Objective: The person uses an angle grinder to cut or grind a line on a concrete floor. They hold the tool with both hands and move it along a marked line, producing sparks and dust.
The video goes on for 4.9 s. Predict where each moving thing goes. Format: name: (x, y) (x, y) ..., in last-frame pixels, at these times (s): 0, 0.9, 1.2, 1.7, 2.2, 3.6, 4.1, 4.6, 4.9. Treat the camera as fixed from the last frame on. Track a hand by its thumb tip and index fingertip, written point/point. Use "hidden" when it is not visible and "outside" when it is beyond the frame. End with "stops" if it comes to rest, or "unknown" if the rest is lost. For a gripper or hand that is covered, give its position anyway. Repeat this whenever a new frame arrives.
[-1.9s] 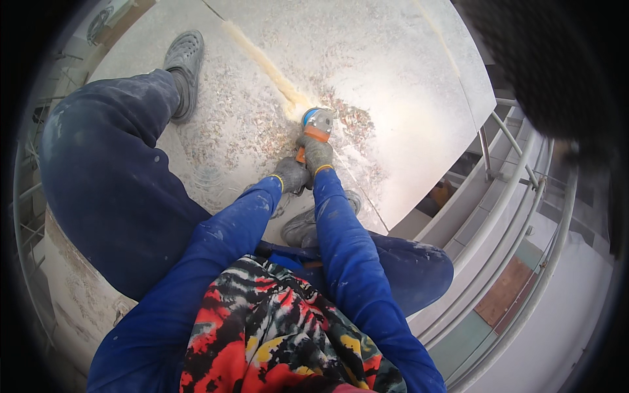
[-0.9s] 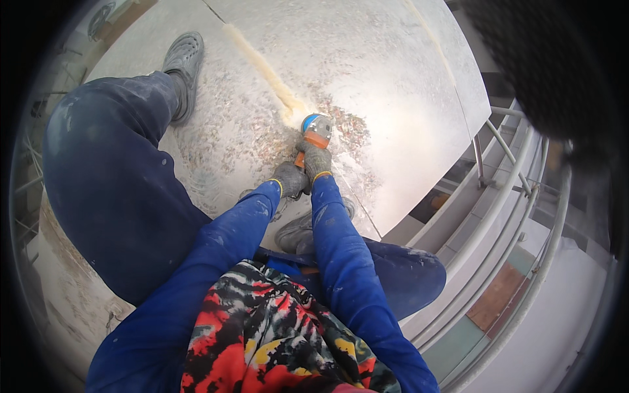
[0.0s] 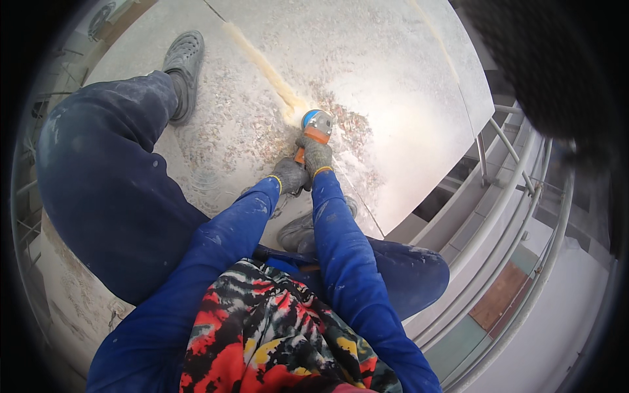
orange angle grinder with blue disc: (313, 136) (310, 140) (322, 148) (314, 147) (318, 143) (308, 144) (314, 139) (315, 146) (300, 142)
left hand: (305, 188)/(303, 182) (306, 192)/(302, 187) (307, 199)/(306, 194) (307, 200)/(305, 192) (308, 196)/(306, 189) (309, 195)/(304, 189) (308, 193)/(305, 187) (309, 198)/(305, 190) (303, 191)/(300, 186)
right hand: (298, 140)/(306, 146) (296, 147)/(305, 150) (303, 151)/(312, 156) (297, 151)/(308, 156) (302, 147)/(311, 152) (293, 150)/(304, 153) (299, 145)/(308, 150) (299, 149)/(307, 154) (286, 149)/(297, 150)

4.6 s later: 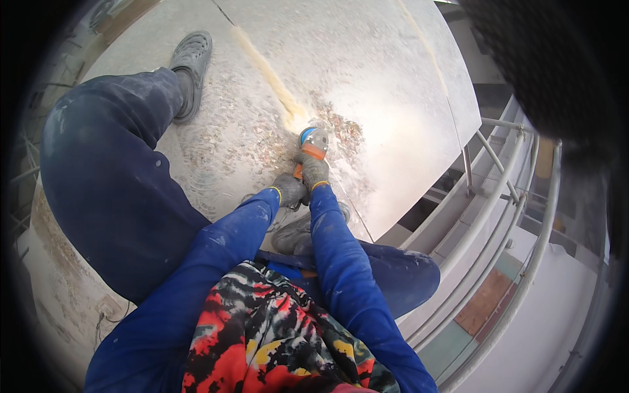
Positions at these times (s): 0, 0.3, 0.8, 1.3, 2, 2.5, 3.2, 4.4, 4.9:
orange angle grinder with blue disc: (311, 153) (297, 148) (295, 145) (308, 147) (306, 152) (312, 152) (299, 152) (320, 153) (300, 145)
right hand: (296, 155)/(303, 160) (284, 155)/(293, 157) (281, 152)/(293, 153) (295, 151)/(302, 154) (292, 156)/(300, 160) (297, 157)/(304, 158) (285, 157)/(295, 157) (307, 152)/(310, 158) (287, 150)/(295, 150)

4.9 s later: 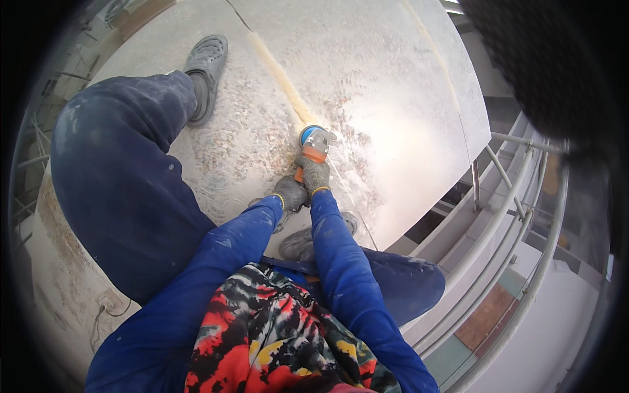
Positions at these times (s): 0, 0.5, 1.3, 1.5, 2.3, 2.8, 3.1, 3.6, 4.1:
orange angle grinder with blue disc: (312, 154) (318, 166) (306, 152) (310, 152) (323, 154) (318, 155) (316, 151) (313, 147) (318, 148)
left hand: (307, 202)/(303, 195) (310, 213)/(303, 207) (307, 197)/(302, 191) (309, 198)/(304, 191) (312, 202)/(309, 194) (311, 203)/(306, 192) (313, 199)/(306, 190) (310, 193)/(307, 185) (314, 196)/(311, 184)
right hand: (299, 159)/(306, 159) (304, 170)/(310, 172) (293, 159)/(303, 157) (296, 159)/(305, 158) (310, 157)/(317, 160) (305, 160)/(313, 163) (303, 157)/(311, 157) (298, 153)/(308, 153) (305, 153)/(313, 154)

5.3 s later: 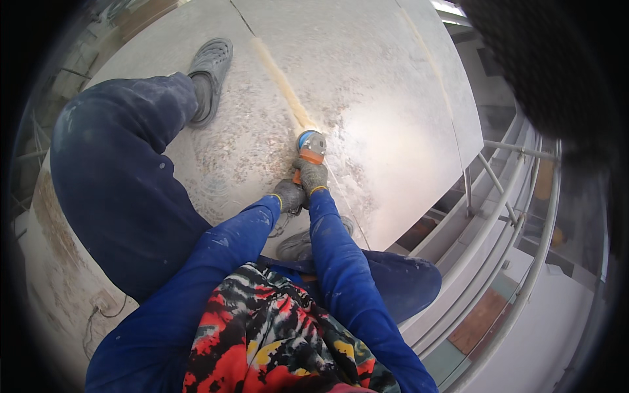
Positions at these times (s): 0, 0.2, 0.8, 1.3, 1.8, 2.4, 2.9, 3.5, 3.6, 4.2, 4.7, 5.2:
orange angle grinder with blue disc: (309, 157) (307, 161) (304, 161) (310, 163) (317, 155) (318, 151) (315, 146) (308, 154) (303, 157) (321, 161) (321, 154) (313, 151)
left hand: (305, 203)/(301, 197) (304, 207)/(298, 201) (305, 206)/(298, 199) (308, 208)/(301, 200) (311, 200)/(306, 190) (311, 198)/(306, 188) (307, 192)/(304, 185) (306, 199)/(302, 191) (305, 200)/(300, 195) (311, 209)/(307, 201) (315, 200)/(309, 192) (295, 191)/(295, 187)
right hand: (297, 162)/(305, 166) (294, 166)/(303, 169) (291, 166)/(298, 168) (296, 167)/(303, 170) (304, 159)/(311, 163) (305, 155)/(311, 158) (302, 150)/(309, 156) (295, 160)/(304, 161) (290, 162)/(300, 161) (306, 164)/(313, 168) (308, 157)/(314, 162) (301, 154)/(308, 160)

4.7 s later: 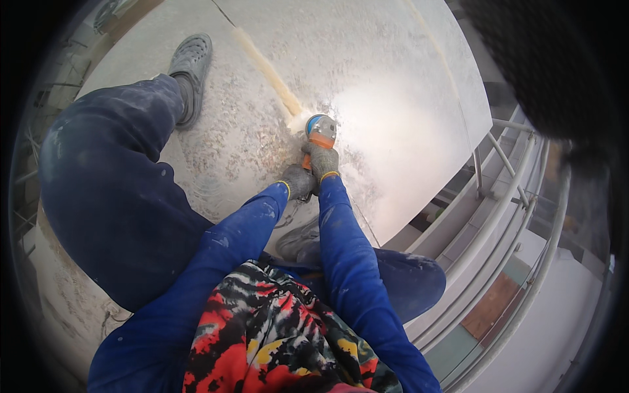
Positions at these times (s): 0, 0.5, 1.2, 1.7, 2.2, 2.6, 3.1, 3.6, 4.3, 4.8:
orange angle grinder with blue disc: (318, 142) (309, 139) (296, 142) (310, 144) (308, 144) (315, 146) (317, 143) (318, 148) (312, 153) (302, 148)
left hand: (314, 191)/(309, 182) (294, 183)/(294, 178) (283, 181)/(285, 177) (305, 193)/(302, 187) (307, 194)/(303, 188) (308, 190)/(306, 188) (314, 192)/(307, 183) (313, 198)/(309, 190) (311, 202)/(305, 196) (304, 198)/(300, 190)
right hand: (303, 147)/(312, 150) (296, 145)/(305, 149) (284, 153)/(292, 150) (296, 151)/(306, 155) (295, 151)/(304, 154) (301, 152)/(311, 154) (301, 147)/(311, 151) (303, 153)/(313, 157) (298, 160)/(307, 163) (288, 156)/(299, 158)

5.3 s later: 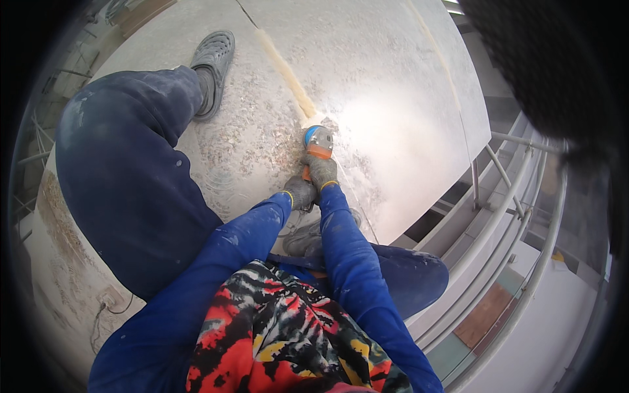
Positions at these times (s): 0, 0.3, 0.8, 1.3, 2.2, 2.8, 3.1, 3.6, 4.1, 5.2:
orange angle grinder with blue disc: (316, 152) (317, 150) (311, 149) (312, 149) (315, 149) (318, 146) (326, 152) (322, 110) (298, 102) (254, 103)
left hand: (315, 201)/(311, 194) (317, 198)/(312, 192) (315, 196)/(308, 191) (307, 193)/(305, 189) (305, 192)/(303, 189) (322, 190)/(315, 188) (317, 199)/(312, 194) (308, 156)/(304, 153) (293, 151)/(294, 147) (255, 140)/(239, 125)
right hand: (305, 159)/(313, 162) (305, 156)/(312, 159) (300, 157)/(309, 159) (300, 156)/(309, 159) (302, 154)/(309, 157) (307, 152)/(314, 154) (312, 155)/(319, 161) (308, 112)/(318, 118) (290, 99)/(287, 101) (269, 148)/(271, 149)

